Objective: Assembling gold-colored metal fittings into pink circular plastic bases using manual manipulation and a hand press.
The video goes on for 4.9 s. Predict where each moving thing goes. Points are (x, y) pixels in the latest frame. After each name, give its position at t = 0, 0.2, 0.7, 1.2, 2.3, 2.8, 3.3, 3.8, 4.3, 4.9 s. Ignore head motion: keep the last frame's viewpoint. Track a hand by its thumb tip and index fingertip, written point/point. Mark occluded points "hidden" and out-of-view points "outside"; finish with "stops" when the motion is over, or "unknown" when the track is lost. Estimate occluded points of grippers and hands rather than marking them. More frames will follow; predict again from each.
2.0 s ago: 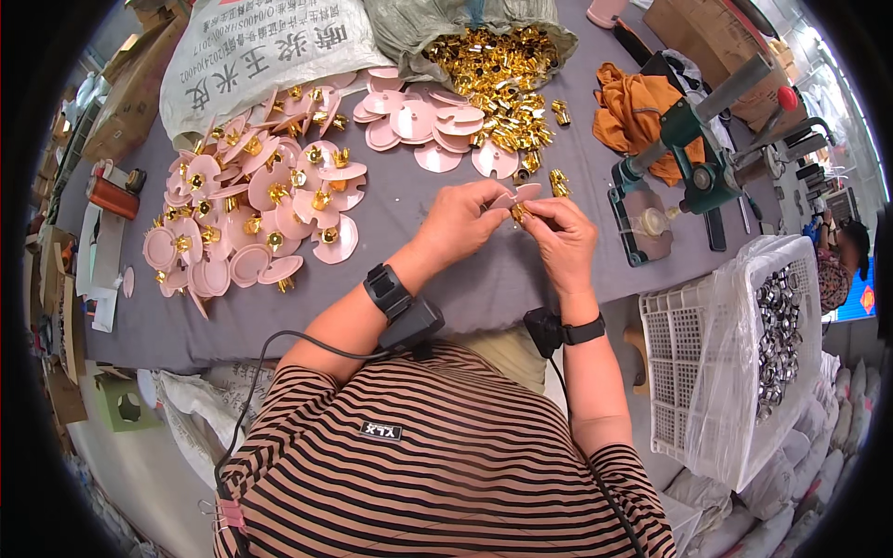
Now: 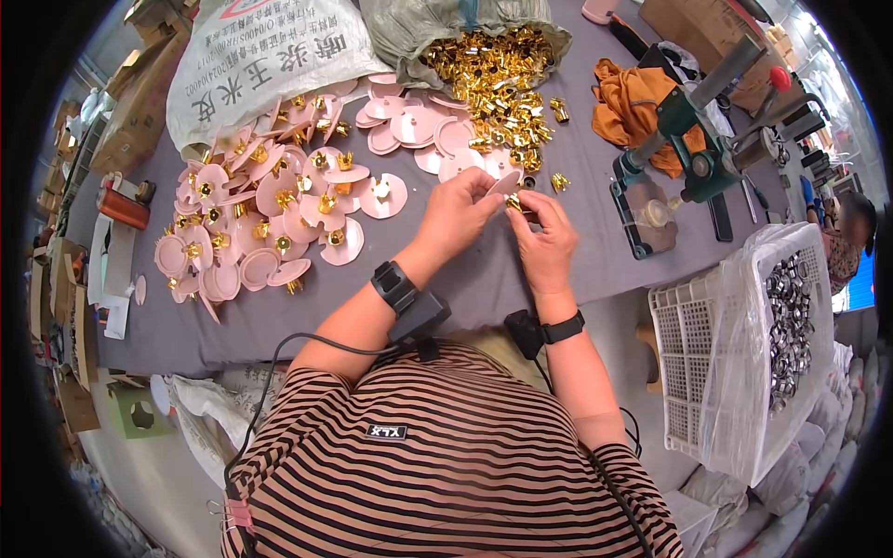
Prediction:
pink plastic disc: (504, 186) (503, 198) (358, 228) stops
gold metal fitting: (513, 202) (511, 208) (360, 212) hidden hidden hidden hidden hidden hidden hidden
pink plastic disc: (462, 166) (462, 166) (462, 166) (476, 169) (486, 217) (505, 214) (473, 220) (380, 193) stops
gold metal fitting: (529, 181) (529, 181) (529, 181) (542, 215) (546, 212) (520, 231) (476, 236) (381, 202) stops
gold metal fitting: (560, 181) (560, 181) (560, 181) (560, 181) (560, 181) (560, 181) (560, 181) (563, 180) (561, 185) (539, 203)
left hand: (504, 197)/(496, 191) (507, 208)/(500, 202) (359, 169)/(355, 157) (481, 192)/(479, 180) (494, 219)/(486, 202) (502, 231)/(505, 210) (463, 236)/(478, 213) (484, 169)/(486, 158) (498, 164)/(497, 146) (512, 172)/(496, 157)
right hand: (518, 211)/(526, 194) (515, 215)/(523, 200) (536, 189)/(549, 172) (544, 216)/(543, 200) (537, 217)/(545, 202) (517, 244)/(530, 223) (474, 242)/(478, 230) (557, 185)/(570, 171) (556, 189)/(563, 178) (536, 209)/(546, 192)

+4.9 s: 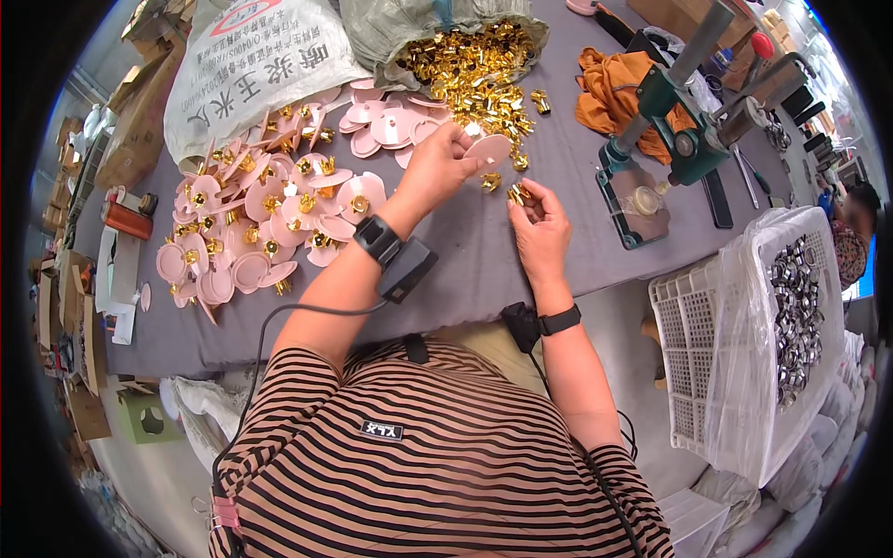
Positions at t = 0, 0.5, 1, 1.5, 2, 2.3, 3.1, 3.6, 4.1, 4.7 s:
pink plastic disc: (487, 151) (487, 181) (474, 183) (440, 209) hidden hidden (365, 214) stops
gold metal fitting: (518, 195) (501, 196) (489, 198) (454, 228) hidden hidden hidden (369, 223) stops
pink plastic disc: hidden (413, 158) (413, 158) (413, 158) (413, 158) (418, 153) (427, 158) (314, 182) (281, 199) (281, 199)
gold metal fitting: hidden (441, 163) (441, 163) (441, 163) (442, 164) (432, 174) (440, 166) (325, 200) (283, 192) (283, 192)
pink plastic disc: hidden hidden hidden hidden hidden hidden (404, 153) (404, 153) (417, 149) (465, 215)
left hand: (487, 166)/(471, 152) (486, 198)/(486, 181) (474, 202)/(474, 189) (438, 221)/(441, 205) (423, 143)/(434, 134) (427, 135)/(424, 131) (433, 181)/(435, 164) (308, 201)/(307, 179) (428, 161)/(430, 149) (463, 205)/(456, 171)
right hand: (515, 202)/(524, 184) (502, 200)/(510, 182) (496, 206)/(499, 188) (464, 218)/(459, 219) (450, 171)/(455, 155) (445, 185)/(448, 178) (447, 177)/(453, 158) (430, 197)/(441, 176) (503, 198)/(505, 184) (503, 197)/(504, 184)

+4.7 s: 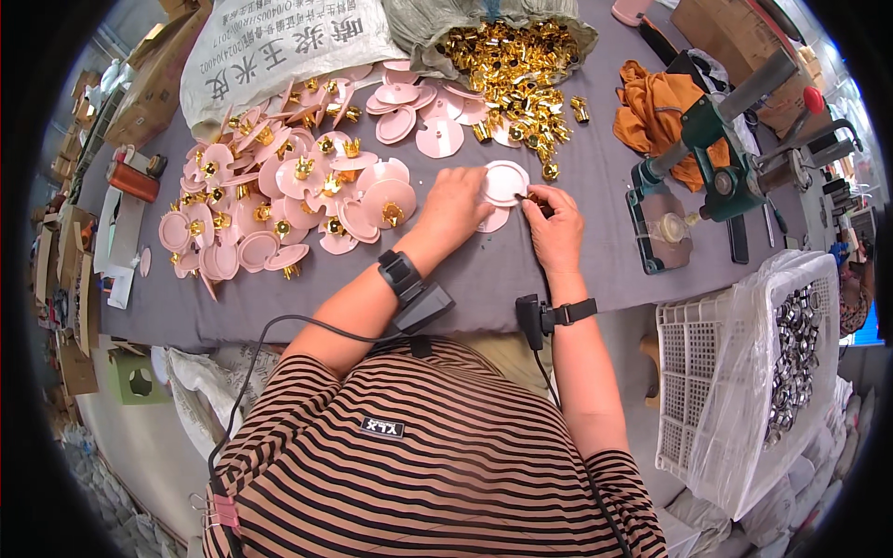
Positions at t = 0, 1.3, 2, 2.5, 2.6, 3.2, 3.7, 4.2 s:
pink plastic disc: (491, 216) (492, 200) (501, 202) (495, 210) (458, 198) (312, 147) (312, 147) hidden
gold metal fitting: (527, 198) (493, 222) (504, 219) (492, 227) (468, 215) hidden hidden hidden
pink plastic disc: (504, 183) (494, 184) (494, 184) (494, 184) (494, 184) (508, 185) (509, 179) (451, 174)
gold metal fitting: (550, 172) (550, 172) (550, 172) (550, 172) (550, 172) (564, 183) (524, 194) (468, 191)
left hand: (490, 206)/(487, 169) (490, 216)/(492, 185) (489, 225)/(502, 187) (482, 232)/(502, 198) (452, 211)/(473, 181) (501, 200)/(509, 182) (510, 192)/(512, 184) (454, 189)/(465, 168)
right hand: (532, 203)/(535, 190) (500, 229)/(508, 213) (516, 222)/(522, 211) (505, 217)/(507, 207) (491, 211)/(492, 201) (560, 190)/(569, 170) (526, 202)/(534, 184) (482, 193)/(487, 187)

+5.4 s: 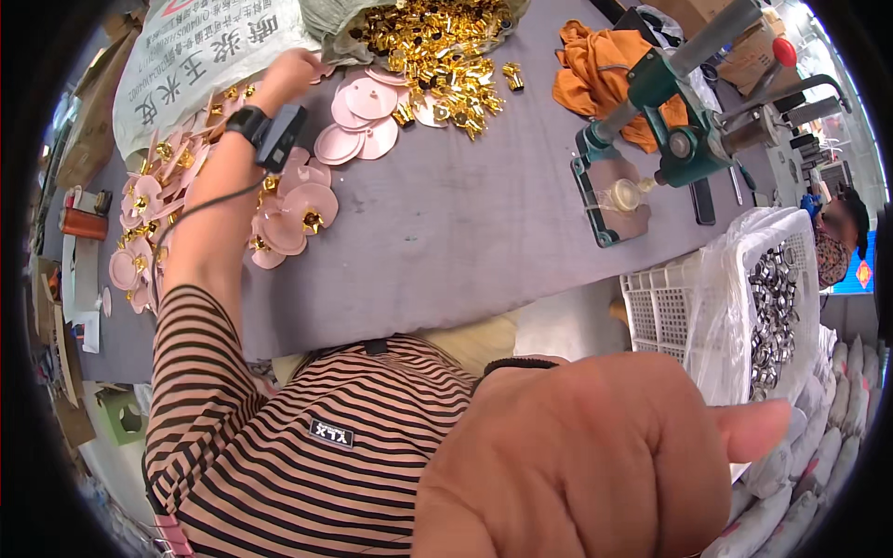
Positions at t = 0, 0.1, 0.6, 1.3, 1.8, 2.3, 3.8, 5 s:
bunch of pink plastic discs: (321, 70) (276, 78) (304, 76) (375, 107) (384, 119) (384, 119) (384, 119) hidden
pink plastic disc: hidden hidden hidden (397, 147) (397, 147) (408, 168) (347, 175) hidden
gold metal fitting: hidden hidden hidden hidden hidden (477, 178) (373, 195) hidden
pink plastic disc: hidden hidden hidden hidden hidden hidden (327, 132) (355, 117)
left hand: (306, 88)/(321, 73) (276, 77)/(281, 61) (280, 86)/(295, 81) (357, 108)/(363, 93) (353, 146)/(361, 117) (415, 170)/(417, 138) (349, 178)/(361, 148) (362, 123)/(332, 96)
right hand: (777, 419)/(609, 482) (804, 368)/(661, 445) (649, 239)/(550, 272) (495, 195)/(481, 227) (489, 172)/(492, 161) (489, 193)/(490, 174) (408, 194)/(417, 180) (480, 189)/(480, 176)

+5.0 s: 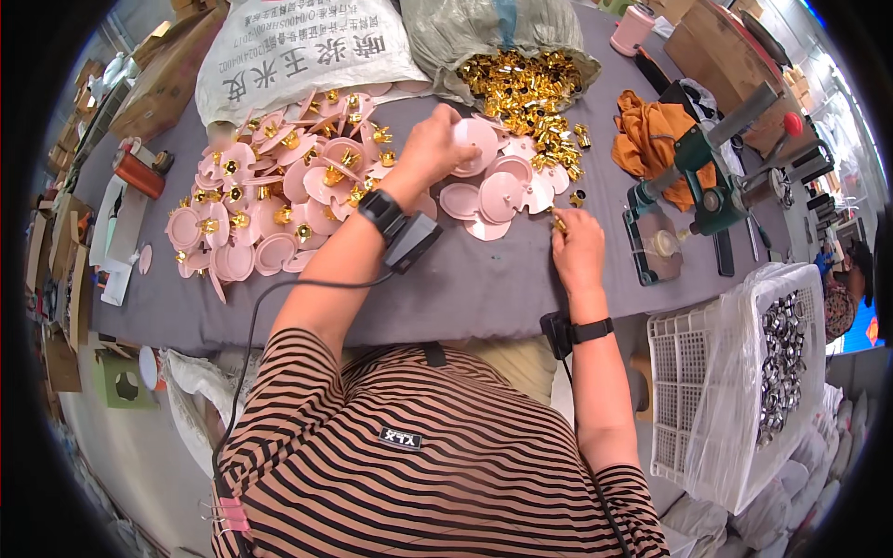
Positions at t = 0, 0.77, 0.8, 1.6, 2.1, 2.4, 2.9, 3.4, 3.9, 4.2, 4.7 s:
pink plastic disc: (473, 145) (521, 199) (521, 200) hidden hidden hidden hidden hidden hidden hidden hidden
gold metal fitting: (557, 219) (535, 213) (535, 213) hidden hidden hidden hidden hidden hidden hidden hidden
pink plastic disc: hidden (459, 158) (459, 158) (459, 158) (495, 167) (527, 212) (530, 221) (414, 117) (455, 118) stops
gold metal fitting: hidden hidden hidden (575, 237) (569, 234) (546, 230) (534, 238) (424, 136) (457, 125) stops
pink plastic disc: (459, 201) (459, 201) (459, 201) (459, 201) (459, 201) (459, 201) (459, 201) (459, 201) (466, 199) (487, 177) (527, 203)
gold metal fitting: (578, 198) (578, 198) (578, 198) (578, 198) (578, 198) (578, 198) (578, 198) (576, 197) (567, 228) (575, 233) (538, 223)
left hand: (481, 151)/(456, 122) (519, 222)/(519, 206) (520, 225)/(519, 206) (436, 143)/(451, 122) (500, 172)/(504, 167) (527, 229)/(532, 217) (521, 247)/(526, 231) (408, 128)/(404, 111) (466, 204)/(467, 202) (482, 184)/(479, 178) (525, 222)/(525, 210)
right hand: (561, 228)/(564, 218) (535, 221)/(548, 207) (534, 222)/(547, 209) (571, 245)/(577, 225) (567, 240)/(570, 223) (540, 237)/(544, 222) (542, 247)/(544, 234) (574, 202)/(583, 181) (570, 231)/(577, 219) (573, 242)/(581, 230) (536, 232)/(550, 218)

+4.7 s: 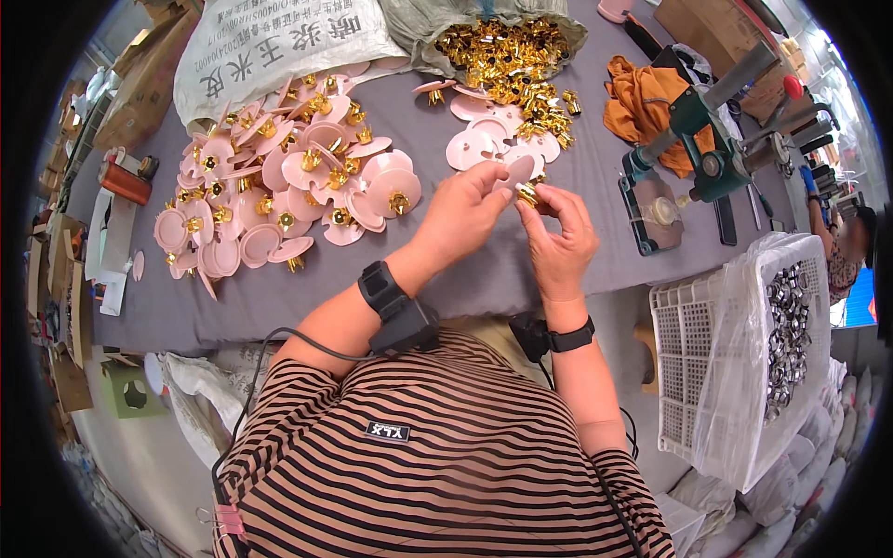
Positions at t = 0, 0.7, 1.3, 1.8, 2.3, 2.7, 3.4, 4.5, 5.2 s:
pink plastic disc: (434, 86) (434, 86) (399, 72) (387, 68) (398, 94) stops
pink plastic disc: (515, 173) (525, 185) (466, 113) (382, 81) (384, 114) stops
gold metal fitting: (527, 194) (533, 203) (463, 131) (382, 95) hidden hidden hidden hidden hidden
pink plastic disc: hidden hidden (524, 161) (524, 161) (528, 180) (559, 192) (556, 173) stops
pink plastic disc: hidden hidden (471, 150) (471, 150) (479, 151) (470, 140) (506, 187) (507, 190) (514, 206)
gold metal fitting: hidden hidden hidden hidden (550, 199) (557, 206) (520, 196) (527, 199) (528, 226)
left hand: (514, 193)/(515, 182) (517, 208)/(527, 181) (463, 113)/(460, 111) (395, 81)/(381, 79) (480, 161)/(490, 143) (477, 136)/(472, 126) (496, 162)/(529, 171) (493, 168)/(522, 170) (510, 206)/(523, 183)
right hand: (527, 204)/(542, 188) (532, 211)/(549, 198) (538, 198)/(540, 191) (551, 207)/(558, 190) (549, 199)/(557, 180) (562, 196)/(582, 182) (514, 208)/(525, 189) (528, 211)/(538, 196) (522, 225)/(540, 207)

